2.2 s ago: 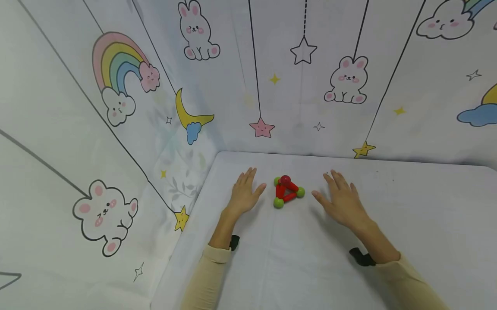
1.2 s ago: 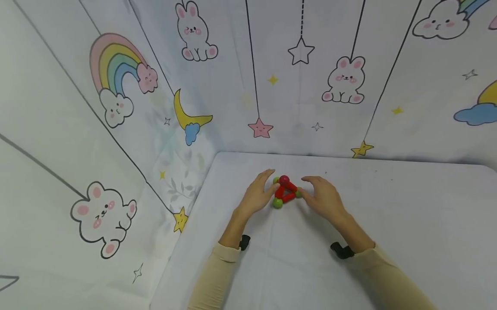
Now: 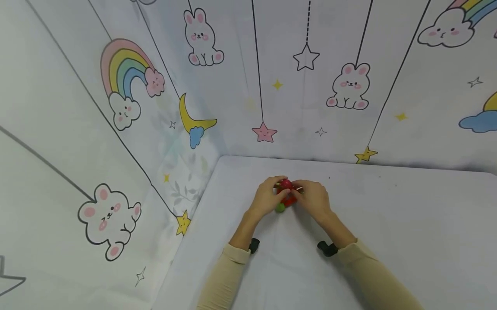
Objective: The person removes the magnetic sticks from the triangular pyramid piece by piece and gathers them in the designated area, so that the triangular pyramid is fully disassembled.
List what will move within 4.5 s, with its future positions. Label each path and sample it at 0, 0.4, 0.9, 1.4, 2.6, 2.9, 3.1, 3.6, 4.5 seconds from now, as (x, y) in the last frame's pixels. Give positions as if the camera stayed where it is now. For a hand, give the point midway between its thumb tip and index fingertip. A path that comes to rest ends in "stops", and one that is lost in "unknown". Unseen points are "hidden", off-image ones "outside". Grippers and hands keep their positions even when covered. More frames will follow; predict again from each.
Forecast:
red magnetic ball: (287, 184) (285, 182) (285, 183) (282, 180) (264, 179) (262, 181) (261, 182) (262, 185) (262, 188)
red magnetic stick: hidden hidden hidden (280, 194) (270, 190) (270, 191) (270, 192) stops
left hand: (290, 185) (290, 184) (289, 183) (286, 181) (266, 179) (264, 181) (263, 182) stops
right hand: (293, 188) (292, 187) (291, 187) (296, 186) (315, 187) (318, 188) (321, 191) (325, 196) (317, 189)

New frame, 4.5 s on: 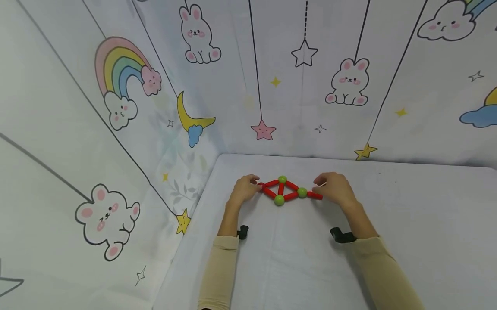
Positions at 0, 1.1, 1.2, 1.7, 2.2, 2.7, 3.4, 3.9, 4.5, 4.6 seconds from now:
magnetic triangle frame of red sticks and green balls: (288, 191) (283, 193) (282, 193) (300, 191) (300, 191) (301, 191) stops
left hand: (262, 183) (262, 180) (262, 180) (263, 182) (266, 184) (266, 185) (267, 184) (266, 181) (256, 174) (255, 174)
right hand: (317, 187) (276, 181) (274, 181) (269, 181) (269, 186) (270, 189) stops

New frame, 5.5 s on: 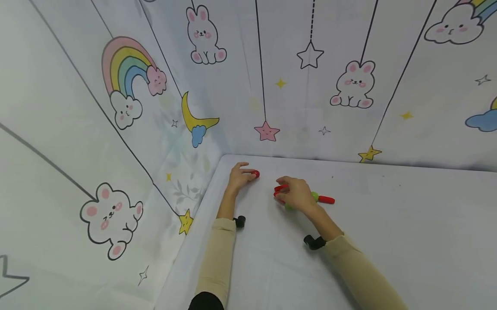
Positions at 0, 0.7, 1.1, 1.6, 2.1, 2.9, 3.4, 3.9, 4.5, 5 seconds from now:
magnetic triangle frame of red sticks and green balls: (309, 195) (293, 196) stops
left hand: (253, 169) (251, 169) (250, 168) (255, 170) (270, 179) (280, 188) (278, 187) stops
right hand: (279, 189) (286, 190) (291, 193) (289, 198) (290, 199) (287, 203) (287, 203) (289, 200) (289, 195) (289, 194)

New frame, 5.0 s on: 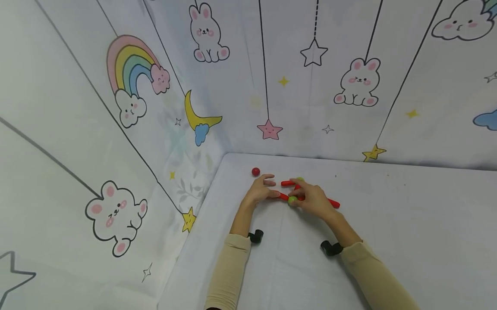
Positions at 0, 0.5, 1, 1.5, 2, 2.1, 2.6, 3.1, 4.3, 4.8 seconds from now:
red magnetic stick: (283, 196) (282, 197) (281, 198) (280, 198) (260, 188) (258, 187) (250, 185) (244, 184) stops
left hand: (279, 185) (277, 186) (275, 186) (274, 186) (252, 179) (250, 178) (244, 176) (238, 177) stops

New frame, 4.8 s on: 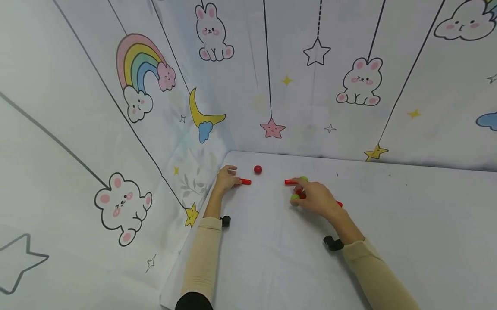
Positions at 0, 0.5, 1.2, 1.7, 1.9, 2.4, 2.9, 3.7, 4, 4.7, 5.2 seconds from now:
red magnetic stick: (291, 182) (291, 182) (291, 182) (292, 184) (292, 184) (291, 185) (291, 184) (292, 185) (284, 185) (262, 185) (250, 186)
left hand: (240, 175) (240, 172) (270, 170) (287, 176) (288, 178) (288, 179) (287, 179) (288, 180) (280, 178) (256, 178) (243, 179)
right hand: (294, 192) (308, 178) stops

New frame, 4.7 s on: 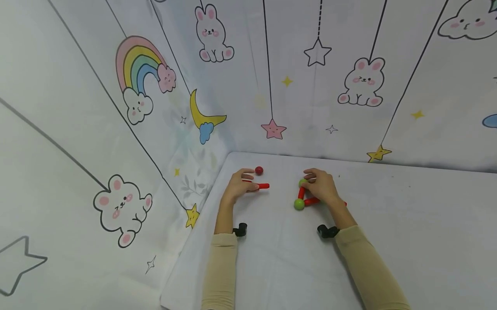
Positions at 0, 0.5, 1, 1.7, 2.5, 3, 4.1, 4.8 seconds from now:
red magnetic stick: (262, 186) (250, 187) (245, 187) stops
left hand: (257, 179) (244, 180) (238, 179) (238, 180) (236, 180) (233, 178) (272, 178) (298, 191)
right hand: (306, 178) (306, 178) (306, 178) (306, 178) (305, 178) (307, 176) (300, 194) (299, 191)

